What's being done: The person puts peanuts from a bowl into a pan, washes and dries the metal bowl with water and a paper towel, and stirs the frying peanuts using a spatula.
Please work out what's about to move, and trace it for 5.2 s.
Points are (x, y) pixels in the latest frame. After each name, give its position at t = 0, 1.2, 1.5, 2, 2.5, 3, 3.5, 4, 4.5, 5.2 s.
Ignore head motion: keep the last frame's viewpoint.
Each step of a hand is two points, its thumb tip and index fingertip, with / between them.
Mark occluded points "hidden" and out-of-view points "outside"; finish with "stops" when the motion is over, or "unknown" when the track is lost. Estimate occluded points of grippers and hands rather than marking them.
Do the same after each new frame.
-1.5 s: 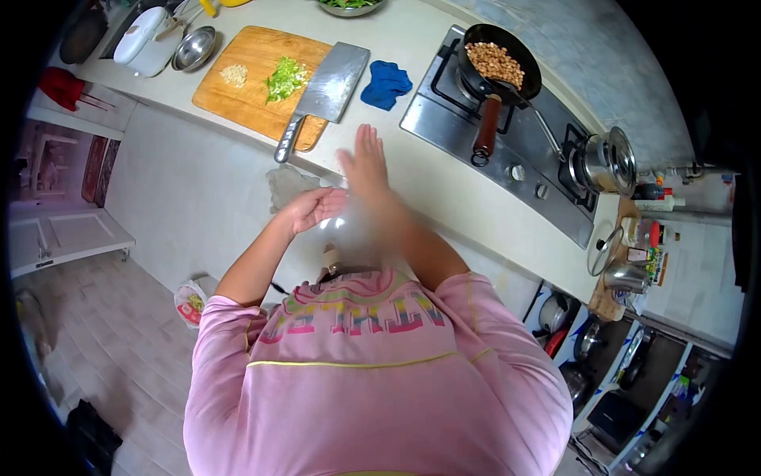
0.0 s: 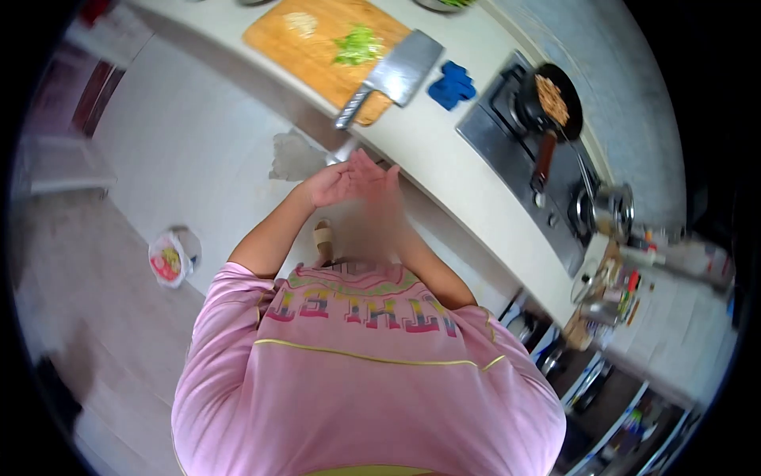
long metal spatula: (575, 152) (575, 152) (575, 152) (575, 152) (575, 152) (575, 152) (575, 152) (575, 152) (593, 139) (591, 108)
left hand: (353, 159)/(375, 174) (138, 292)/(124, 282) (134, 290)/(138, 287) (147, 277)/(153, 284) (118, 266)/(123, 265) (170, 259)/(173, 261) (208, 204)/(208, 207) (370, 177)/(375, 184) (552, 155)/(545, 170) (553, 170)/(544, 168)
right hand: (361, 178)/(348, 162) (158, 261)/(154, 255) (148, 286)/(145, 280) (155, 252)/(178, 260) (133, 223)/(145, 239) (250, 243)/(254, 243) (397, 290)/(399, 292) (569, 195)/(588, 194) (607, 151)/(607, 147) (620, 121)/(614, 119)

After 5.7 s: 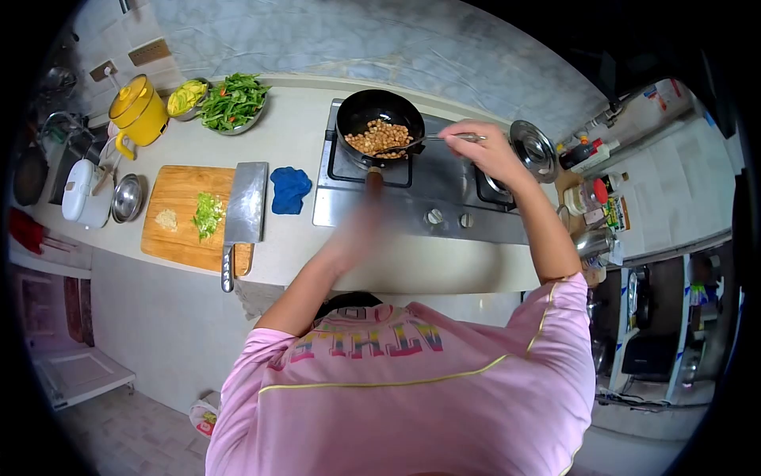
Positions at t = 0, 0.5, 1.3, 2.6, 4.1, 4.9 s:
long metal spatula: (423, 139) (430, 103) (434, 129) (432, 132) (407, 129) (411, 118)
right hand: (449, 140)/(444, 140) (460, 99)/(455, 100) (458, 117)/(448, 121) (452, 121)/(444, 125) (423, 129)/(419, 131) (441, 101)/(431, 108)

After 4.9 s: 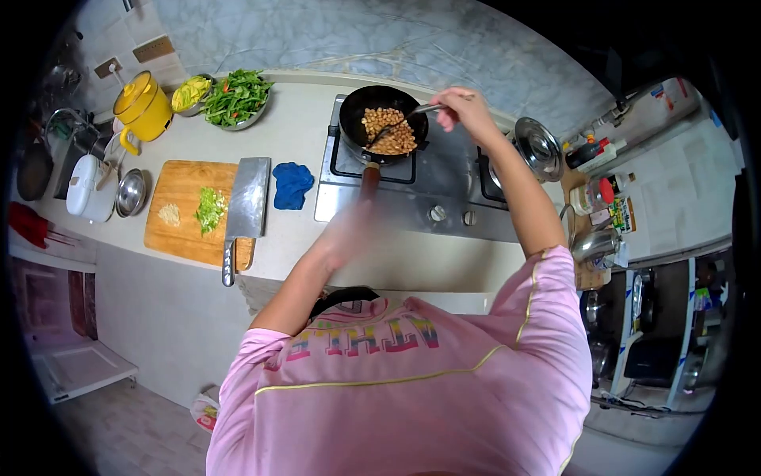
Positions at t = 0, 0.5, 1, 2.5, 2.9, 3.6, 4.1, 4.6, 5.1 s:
long metal spatula: (414, 113) (423, 121) (435, 105) (438, 142) stops
left hand: (372, 202)/(376, 209) (369, 203)/(372, 209) (369, 202)/(371, 211) (364, 198)/(374, 205) (300, 249)/(310, 244) (175, 438)/(175, 431) outside outside (185, 380)/(188, 365)
right hand: (443, 95)/(433, 103) (440, 102)/(432, 110) (453, 73)/(448, 88) (412, 168)/(413, 168) (336, 225)/(335, 221) (154, 430)/(154, 427) (170, 448)/(172, 448) (165, 419)/(165, 407) (289, 344)/(297, 343)

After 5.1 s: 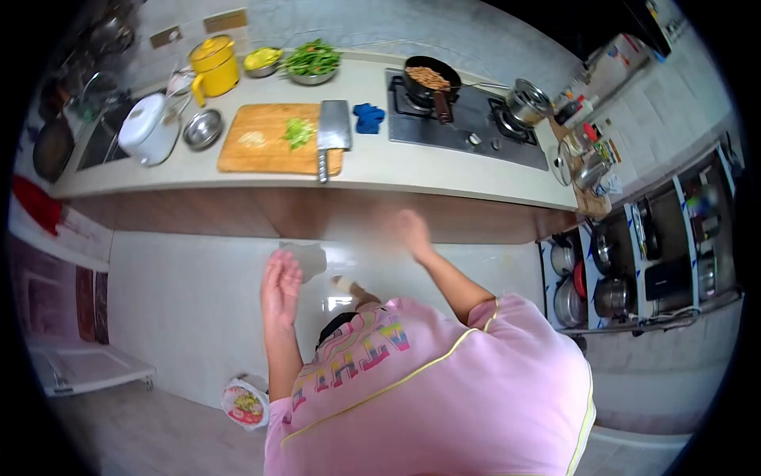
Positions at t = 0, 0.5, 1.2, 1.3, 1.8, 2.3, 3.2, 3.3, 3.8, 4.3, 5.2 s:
long metal spatula: (471, 86) (471, 86) (448, 77) (461, 72) (451, 67) (457, 72) (471, 62) (472, 68) (468, 60) (456, 67) (473, 60)
left hand: (277, 262)/(279, 251) (430, 129)/(435, 131) (449, 105)/(452, 111) (448, 106)/(450, 111) (453, 100)/(452, 105) (448, 106)/(448, 112) (443, 110)/(444, 114) (443, 110)/(443, 115) (440, 107)/(444, 112) (447, 103)/(449, 106) (441, 107)/(444, 113)
right hand: (386, 222)/(393, 222) (495, 87)/(497, 87) (454, 73)/(455, 73) (476, 64)/(474, 72) (468, 58)/(467, 62) (465, 62)/(468, 67) (483, 52)/(486, 59) (485, 54)/(488, 62) (484, 53)/(481, 59) (473, 56)/(471, 61) (487, 50)/(485, 59)

